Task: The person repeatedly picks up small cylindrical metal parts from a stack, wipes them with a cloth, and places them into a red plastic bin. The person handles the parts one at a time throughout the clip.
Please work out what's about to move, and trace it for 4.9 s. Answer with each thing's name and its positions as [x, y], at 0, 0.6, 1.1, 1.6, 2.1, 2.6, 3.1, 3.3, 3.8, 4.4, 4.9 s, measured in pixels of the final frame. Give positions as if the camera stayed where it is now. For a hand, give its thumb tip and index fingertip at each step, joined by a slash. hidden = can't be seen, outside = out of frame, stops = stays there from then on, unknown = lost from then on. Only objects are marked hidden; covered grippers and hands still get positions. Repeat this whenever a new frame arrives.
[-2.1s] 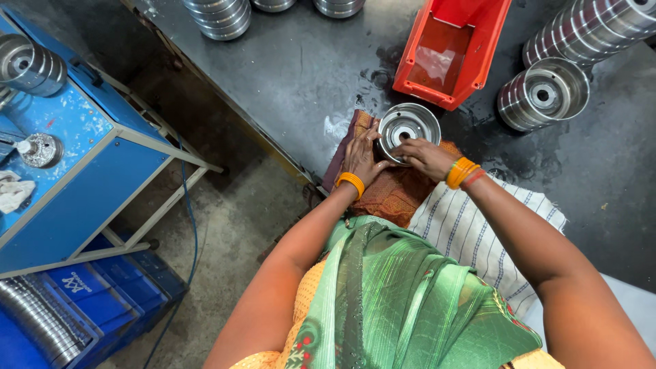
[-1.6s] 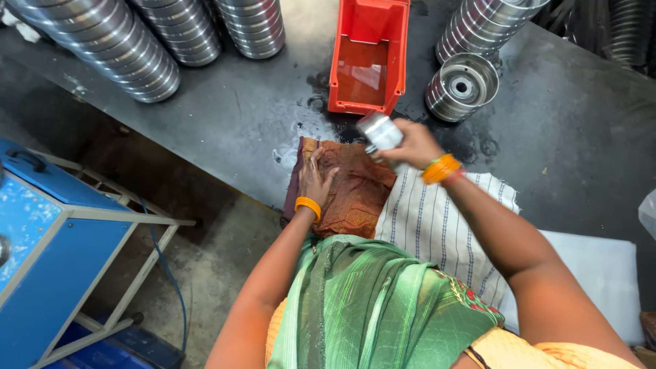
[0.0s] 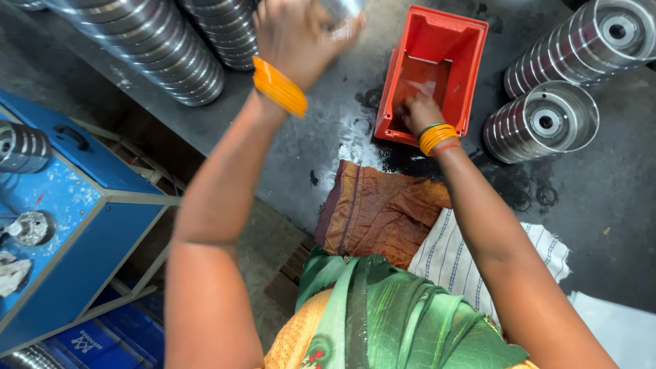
cylindrical steel drum part: [336, 12] [380, 174] [394, 196] [403, 185] [381, 179] [384, 174] [389, 169] [397, 173] [398, 172] [528, 108] [558, 85]
small dark grey wiping rag: [404, 107] [438, 129] [417, 176] [417, 165] [411, 170] [403, 176] [432, 172] [397, 172] [399, 183] [437, 193] [435, 197]
left hand: [360, 23]/[333, 4] [365, 148]/[371, 170] [361, 187]/[366, 186] [389, 176]/[387, 183] [361, 151]/[370, 151] [373, 157]/[371, 148] [391, 203]/[394, 190] [390, 208]/[382, 188] [385, 201]/[386, 192] [502, 151]/[520, 125] [515, 123]/[538, 96]
right hand: [407, 119]/[409, 108] [433, 125]/[434, 113] [414, 157]/[406, 163] [421, 149]/[412, 152] [390, 158]/[384, 150] [393, 180]/[403, 170] [433, 162]/[431, 155] [399, 175]/[398, 161] [410, 190]/[395, 173] [435, 192]/[438, 186] [433, 192]/[436, 185]

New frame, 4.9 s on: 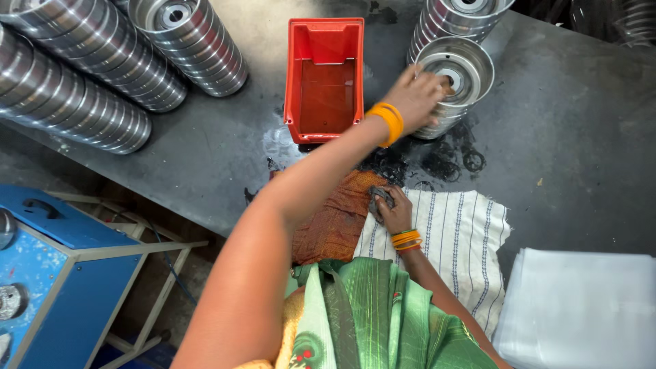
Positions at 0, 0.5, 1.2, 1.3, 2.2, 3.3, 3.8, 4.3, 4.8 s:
cylindrical steel drum part: [169, 10] [163, 13] [346, 205] [339, 209] [321, 213] [322, 214] [317, 206] [320, 207] [341, 209]
small dark grey wiping rag: [380, 200] [384, 207] [360, 183] [360, 183] [356, 182] [346, 206] [351, 186] [341, 206] [387, 198]
left hand: [431, 115]/[442, 86] [214, 40]/[193, 19] [337, 171]/[350, 185] [333, 183]/[345, 191] [299, 188]/[309, 190] [314, 184]/[322, 180] [333, 222]/[337, 214] [331, 223]/[335, 218] [356, 212]/[350, 194]
right hand: [377, 195]/[378, 188] [383, 202]/[383, 195] [354, 187]/[351, 178] [337, 197]/[337, 188] [358, 176]/[352, 171] [339, 209]/[349, 200] [351, 191]/[350, 179] [347, 204]/[330, 202] [387, 183]/[387, 175]

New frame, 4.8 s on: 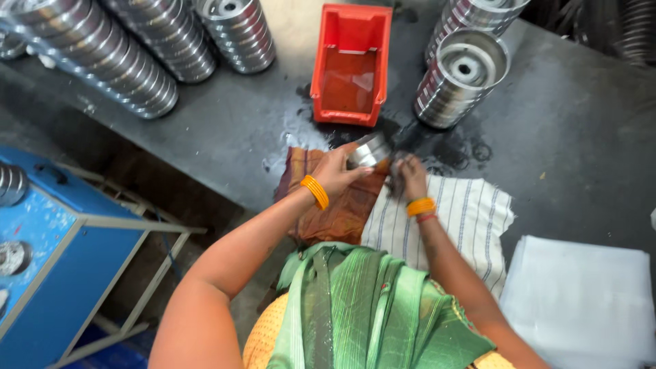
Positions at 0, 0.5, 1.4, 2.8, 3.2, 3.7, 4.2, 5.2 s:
cylindrical steel drum part: [369, 153] [495, 38] [467, 59] stops
cylindrical steel drum part: [226, 5] [226, 5] [242, 28] [339, 178] [331, 163] [328, 174] [335, 162] [325, 170]
small dark grey wiping rag: [397, 176] [388, 182] [399, 201] [363, 153] [356, 160] [346, 170] [375, 185] [337, 171]
left hand: [373, 175]/[367, 160] [468, 92]/[478, 73] [273, 49]/[252, 17] [322, 167]/[326, 179] [306, 153]/[321, 154] [307, 161]/[315, 157] [349, 180]/[343, 170] [336, 202]/[337, 192]
right hand: [398, 161]/[398, 154] [386, 180]/[389, 173] [403, 194]/[404, 186] [360, 149]/[354, 148] [329, 191]/[320, 184] [348, 176]/[348, 163] [375, 167]/[368, 166] [345, 165]/[336, 159]

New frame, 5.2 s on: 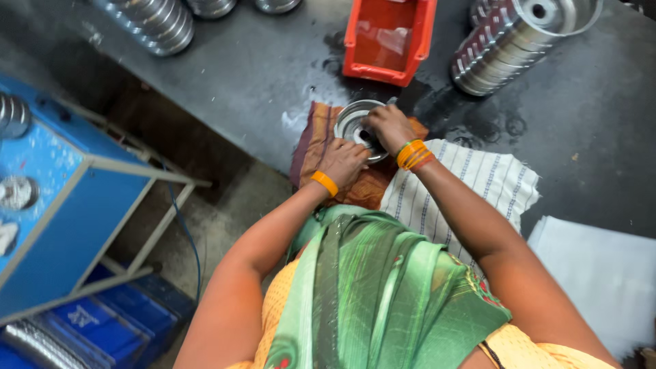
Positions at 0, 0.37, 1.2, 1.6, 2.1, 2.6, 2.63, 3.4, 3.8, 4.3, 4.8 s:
cylindrical steel drum part: [363, 130] [427, 104] [479, 122] stops
cylindrical steel drum part: hidden hidden outside outside [384, 139] [372, 150] [371, 147] [357, 128] [361, 134] [359, 134] [370, 131]
small dark grey wiping rag: [369, 133] [390, 161] [397, 175] [402, 171] [398, 126] [395, 121] [397, 118] [366, 154] [381, 103] [384, 138] [384, 129]
left hand: [365, 166]/[367, 156] [418, 143]/[424, 121] outside outside [382, 124]/[366, 118] [344, 154]/[341, 149] [344, 149]/[343, 146] [323, 120]/[339, 116] [337, 119]/[345, 113] [356, 122]/[351, 113] [370, 167]/[372, 161]
right hand: [379, 128]/[369, 120] [397, 151]/[402, 141] [400, 176]/[398, 163] [406, 172]/[403, 160] [399, 124]/[397, 119] [394, 112]/[389, 113] [389, 117]/[387, 116] [361, 163]/[363, 148] [376, 98]/[376, 90] [378, 131]/[375, 133] [387, 138]/[382, 122]

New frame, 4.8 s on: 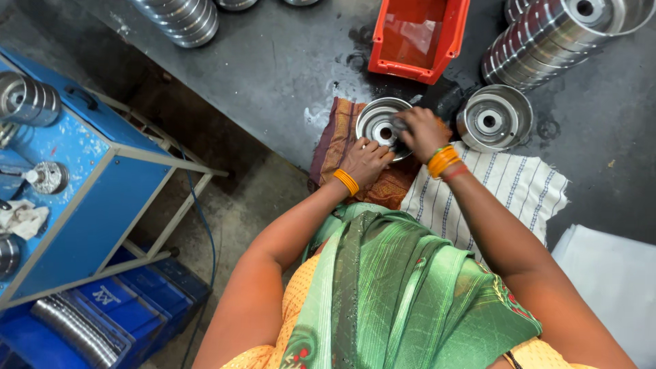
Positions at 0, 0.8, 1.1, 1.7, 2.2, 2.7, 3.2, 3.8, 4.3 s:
cylindrical steel drum part: [386, 128] [381, 125] [461, 101] [515, 104] stops
cylindrical steel drum part: hidden hidden outside outside outside outside [360, 121] [393, 151] [391, 141]
small dark grey wiping rag: [401, 125] [429, 109] [430, 127] [430, 159] [407, 36] [404, 40] [425, 63] [413, 117] [410, 110]
left hand: [386, 165]/[388, 158] [392, 155]/[385, 137] [446, 145]/[452, 126] [480, 138]/[494, 117] outside outside [347, 95]/[356, 114] [359, 150]/[366, 158] [381, 138]/[379, 152]
right hand: [404, 135]/[399, 119] [433, 112]/[433, 98] [415, 145]/[413, 144] [450, 137]/[441, 127] [411, 41]/[407, 27] [409, 49]/[404, 39] [422, 65]/[422, 51] [405, 108]/[403, 111] [398, 108]/[398, 111]

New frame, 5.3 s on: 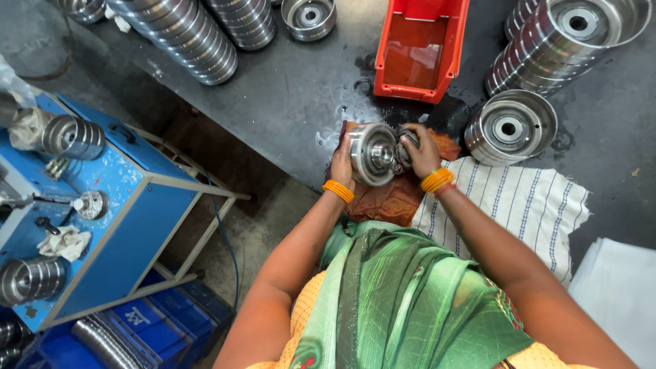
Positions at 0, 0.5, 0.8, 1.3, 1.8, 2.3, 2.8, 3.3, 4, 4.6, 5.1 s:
cylindrical steel drum part: [374, 154] [370, 157] [375, 155] [383, 147] [384, 149] [380, 145] [467, 117] [513, 107] [605, 115] stops
cylindrical steel drum part: [309, 15] [309, 15] [309, 15] [309, 15] [309, 15] [309, 15] [309, 15] [309, 15] [320, 18] [385, 155] [393, 164]
small dark grey wiping rag: [407, 146] [395, 151] [405, 165] [415, 186] [389, 152] [389, 152] hidden hidden [423, 181] [413, 153] [405, 130]
left hand: [346, 134]/[360, 136] [343, 138]/[355, 140] [347, 139]/[361, 142] [399, 161]/[393, 154] [387, 180]/[388, 175] [387, 181]/[390, 173] [451, 164]/[457, 143] [474, 156]/[490, 135] [329, 41]/[316, 44] [348, 118]/[347, 127] [368, 150]/[367, 161]
right hand: [401, 131]/[405, 122] [393, 152]/[388, 141] [401, 165]/[402, 156] [413, 164]/[406, 164] [392, 153]/[386, 142] [396, 155]/[388, 146] [404, 161]/[412, 148] [396, 176]/[396, 169] [416, 183]/[417, 170] [382, 147]/[381, 135] [397, 127]/[395, 128]

